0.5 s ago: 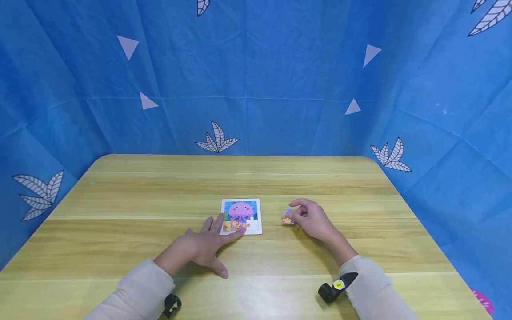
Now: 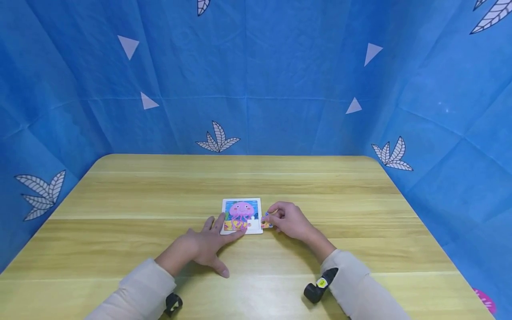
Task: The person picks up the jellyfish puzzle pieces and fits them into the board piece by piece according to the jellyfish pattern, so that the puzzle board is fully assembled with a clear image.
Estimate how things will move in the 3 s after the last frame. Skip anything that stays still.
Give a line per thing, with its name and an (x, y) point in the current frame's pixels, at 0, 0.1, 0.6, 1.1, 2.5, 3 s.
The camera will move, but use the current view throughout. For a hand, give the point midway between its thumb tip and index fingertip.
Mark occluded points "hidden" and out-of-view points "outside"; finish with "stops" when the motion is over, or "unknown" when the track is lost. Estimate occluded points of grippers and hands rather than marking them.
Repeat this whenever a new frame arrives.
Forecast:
small colorful jigsaw puzzle piece: (267, 222) (262, 223) (255, 224) (254, 224) (253, 225) hidden
right hand: (268, 216) (264, 217) (256, 217) stops

